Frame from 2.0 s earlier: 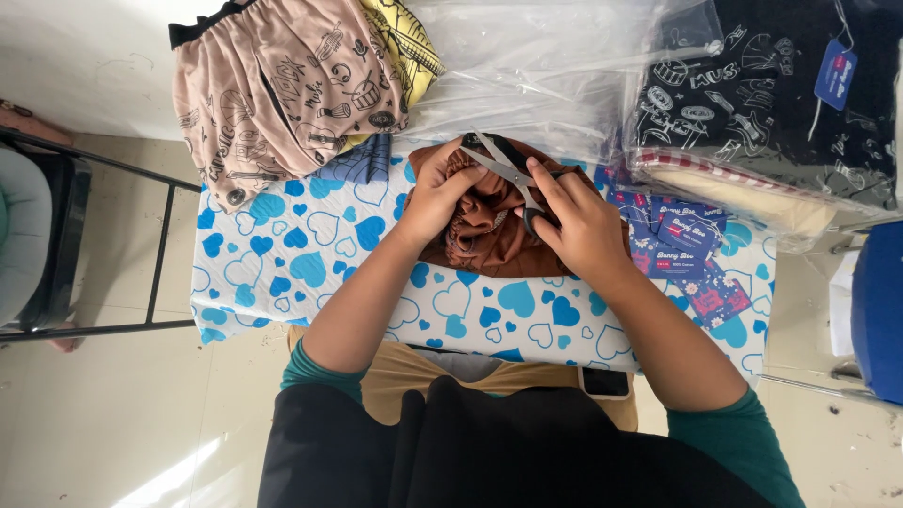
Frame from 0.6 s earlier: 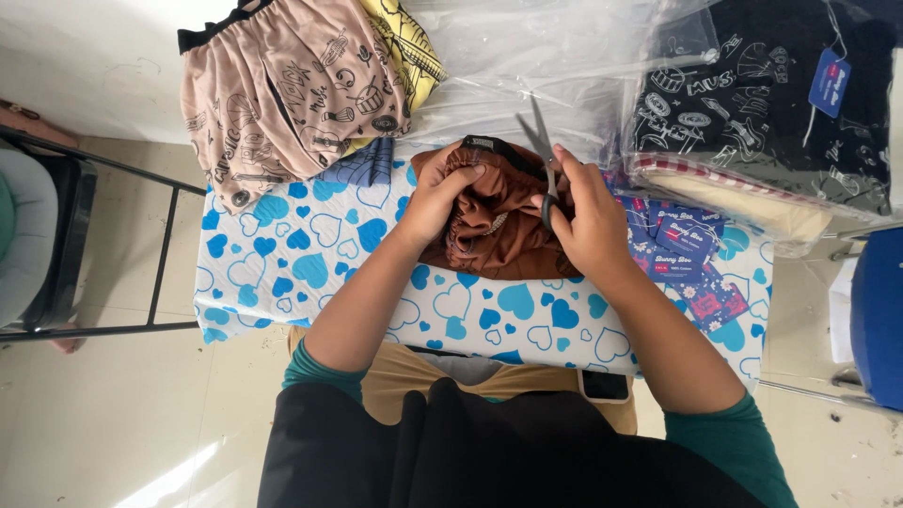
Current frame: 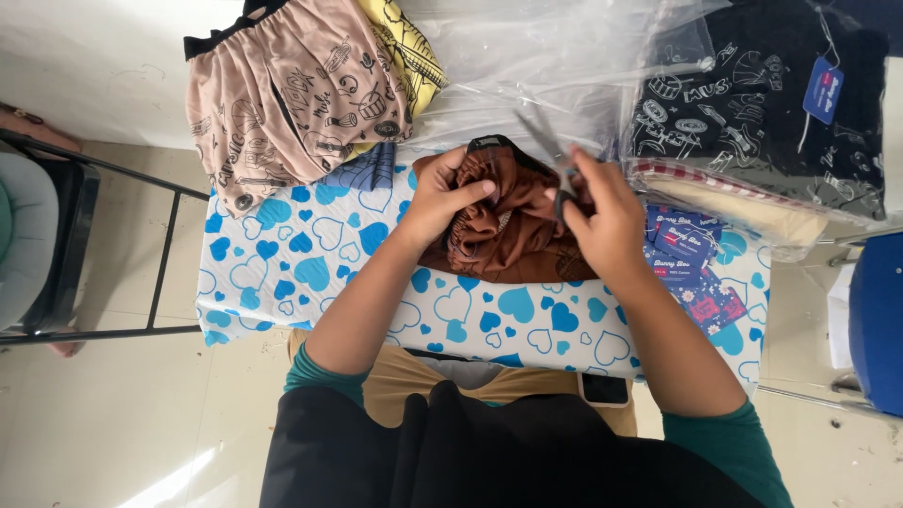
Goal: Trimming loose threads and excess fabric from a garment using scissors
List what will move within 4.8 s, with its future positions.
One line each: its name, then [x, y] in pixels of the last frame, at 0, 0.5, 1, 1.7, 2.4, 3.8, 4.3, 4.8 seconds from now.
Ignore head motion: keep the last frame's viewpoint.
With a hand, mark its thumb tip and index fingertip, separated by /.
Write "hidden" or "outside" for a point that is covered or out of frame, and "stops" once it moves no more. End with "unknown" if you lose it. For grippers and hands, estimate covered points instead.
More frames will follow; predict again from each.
black-handled scissors: [560, 171] [539, 179] [532, 185] [554, 175] [560, 183] [545, 185] [571, 194] [591, 177]
brown shorts with black waistband trim: [508, 219] [503, 216] [502, 216] [507, 212] [509, 219] [505, 211] [505, 204] [504, 192]
left hand: [494, 188]/[493, 155] [485, 186]/[496, 150] [497, 190]/[501, 151] [507, 187]/[503, 136] [491, 186]/[493, 179] [495, 186]/[506, 177] [479, 164]/[478, 114] [476, 169]/[433, 107]
right hand: [549, 191]/[570, 152] [548, 204]/[550, 169] [545, 207]/[542, 174] [540, 206]/[561, 165] [539, 205]/[560, 163] [559, 205]/[559, 171] [555, 204]/[582, 170] [553, 194]/[589, 154]

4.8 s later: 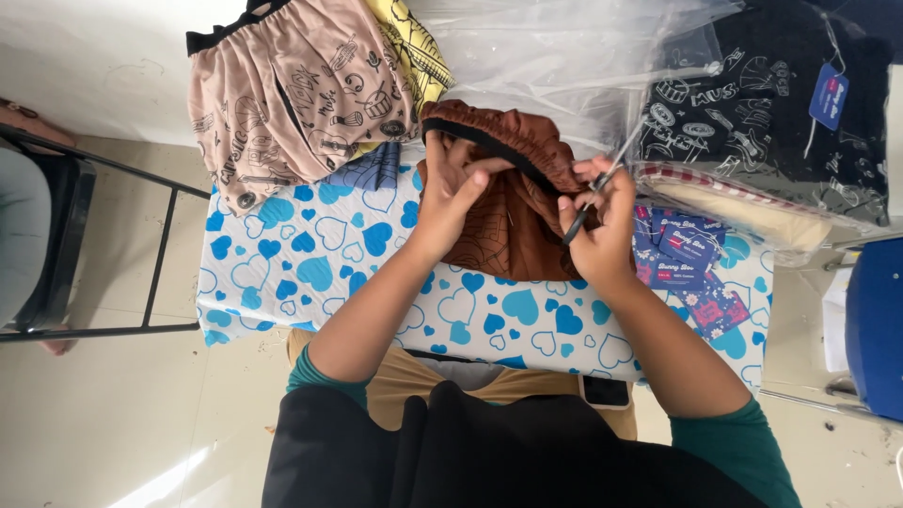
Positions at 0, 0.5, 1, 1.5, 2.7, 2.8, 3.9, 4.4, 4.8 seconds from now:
black-handled scissors: [601, 181] [539, 203] [541, 172] [545, 175] [528, 180] [542, 170] [543, 177] [549, 173] [542, 176]
left hand: [487, 172]/[443, 108] [474, 147]/[436, 108] [481, 155]/[443, 109] [484, 161]/[446, 109] [487, 164]/[473, 120] [482, 161]/[466, 117] [502, 166]/[497, 141] [479, 151]/[489, 150] [471, 150]/[490, 138]
right hand: [563, 197]/[600, 158] [530, 213]/[544, 182] [541, 206]/[563, 156] [549, 209]/[551, 172] [548, 211]/[537, 179] [558, 204]/[546, 170] [551, 209]/[552, 178] [556, 202]/[568, 161] [551, 211]/[565, 168]

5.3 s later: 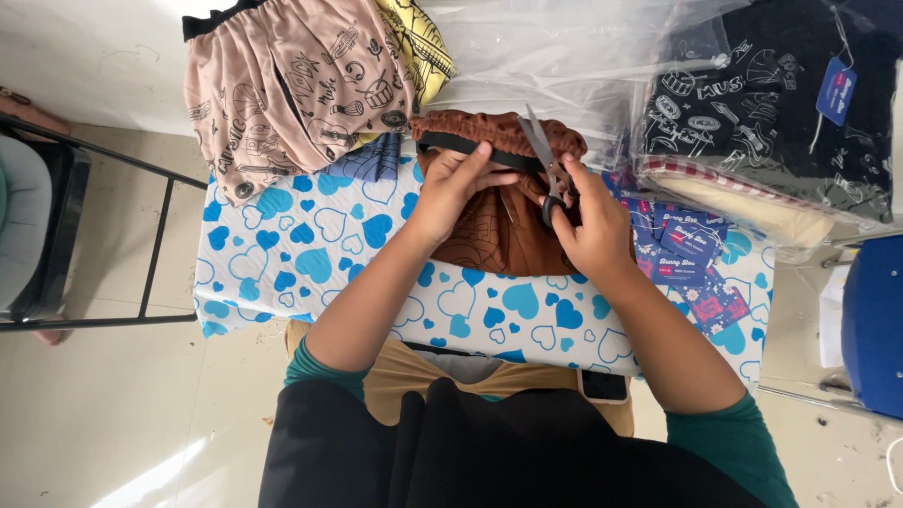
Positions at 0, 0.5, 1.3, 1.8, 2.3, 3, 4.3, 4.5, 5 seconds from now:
black-handled scissors: [550, 169] [544, 168] [533, 175] [556, 162] [533, 173] [539, 168] [554, 160] [545, 165] [545, 164]
left hand: [488, 147]/[508, 142] [454, 136]/[479, 126] [453, 131]/[487, 128] [465, 136]/[484, 118] [506, 171]/[488, 112] [484, 155]/[456, 113] [491, 169]/[454, 107] [486, 159]/[467, 113] [477, 159]/[474, 141]
right hand: [549, 198]/[567, 156] [553, 200]/[562, 159] [536, 208]/[545, 169] [556, 197]/[575, 154] [532, 209]/[543, 163] [549, 199]/[551, 157] [556, 193]/[594, 144] [551, 197]/[585, 149] [550, 196]/[583, 147]

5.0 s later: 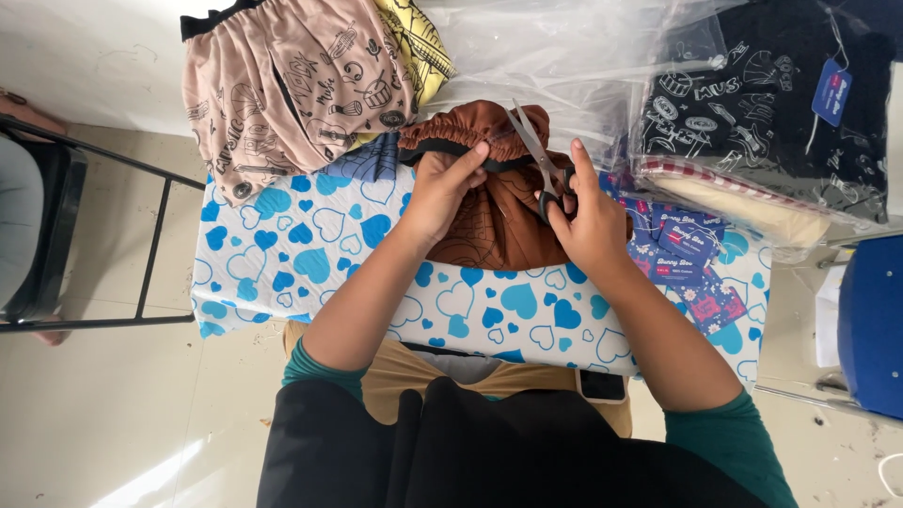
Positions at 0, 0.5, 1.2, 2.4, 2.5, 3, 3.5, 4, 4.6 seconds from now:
black-handled scissors: [543, 164] [535, 172] [560, 182] [541, 172] [550, 165] [538, 172] [550, 165] stops
left hand: [476, 159]/[472, 141] [485, 156]/[493, 145] [467, 136]/[481, 141] [492, 167]/[490, 139] [489, 167]/[489, 140] [483, 166]/[486, 141] [484, 163]/[487, 152] [492, 165]/[492, 153] [487, 156]/[495, 130]
right hand: [548, 196]/[581, 147] [538, 204]/[563, 156] [550, 204]/[577, 167] [549, 197]/[560, 165] [550, 193]/[565, 159] [545, 202]/[564, 159] [547, 197]/[577, 152] [554, 199]/[574, 155] [547, 200]/[570, 152]

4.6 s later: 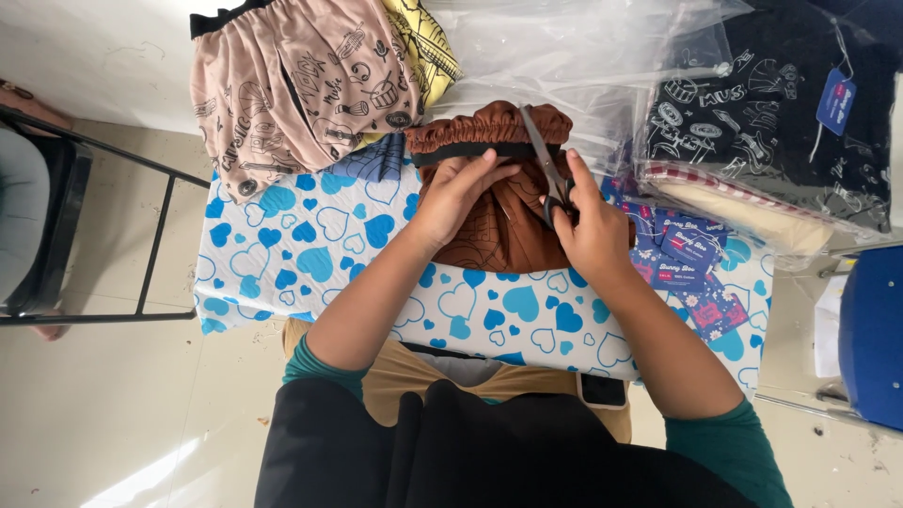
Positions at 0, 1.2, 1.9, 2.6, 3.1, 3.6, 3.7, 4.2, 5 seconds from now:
black-handled scissors: [549, 169] [549, 167] [542, 177] [556, 167] [571, 154] [547, 167] [548, 165] [551, 167] [538, 170]
left hand: [493, 159]/[500, 133] [482, 153]/[496, 137] [487, 145]/[497, 146] [473, 144]/[491, 132] [469, 136]/[492, 120] [462, 132]/[484, 112] [462, 131]/[482, 106] [499, 162]/[439, 108] [467, 139]/[452, 106]
right hand: [551, 204]/[575, 156] [552, 203]/[576, 155] [549, 206]/[549, 166] [550, 198]/[586, 149] [563, 191]/[591, 148] [550, 204]/[566, 158] [550, 203]/[566, 155] [547, 202]/[569, 157] [546, 206]/[561, 155]

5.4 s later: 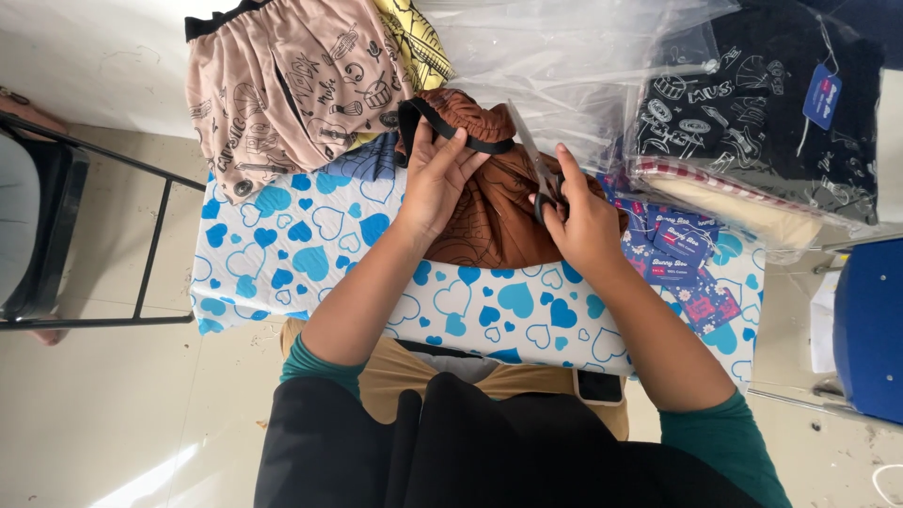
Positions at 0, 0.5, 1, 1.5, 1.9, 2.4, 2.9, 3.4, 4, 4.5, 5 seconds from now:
left hand: [460, 136]/[446, 104] [459, 136]/[442, 101] [479, 147]/[451, 101] [485, 150]/[448, 98] [489, 156]/[452, 100] [478, 156]/[467, 119] [483, 155]/[476, 139] [489, 152]/[486, 130] [488, 155]/[484, 129] [487, 165]/[493, 143] [500, 161]/[506, 133]

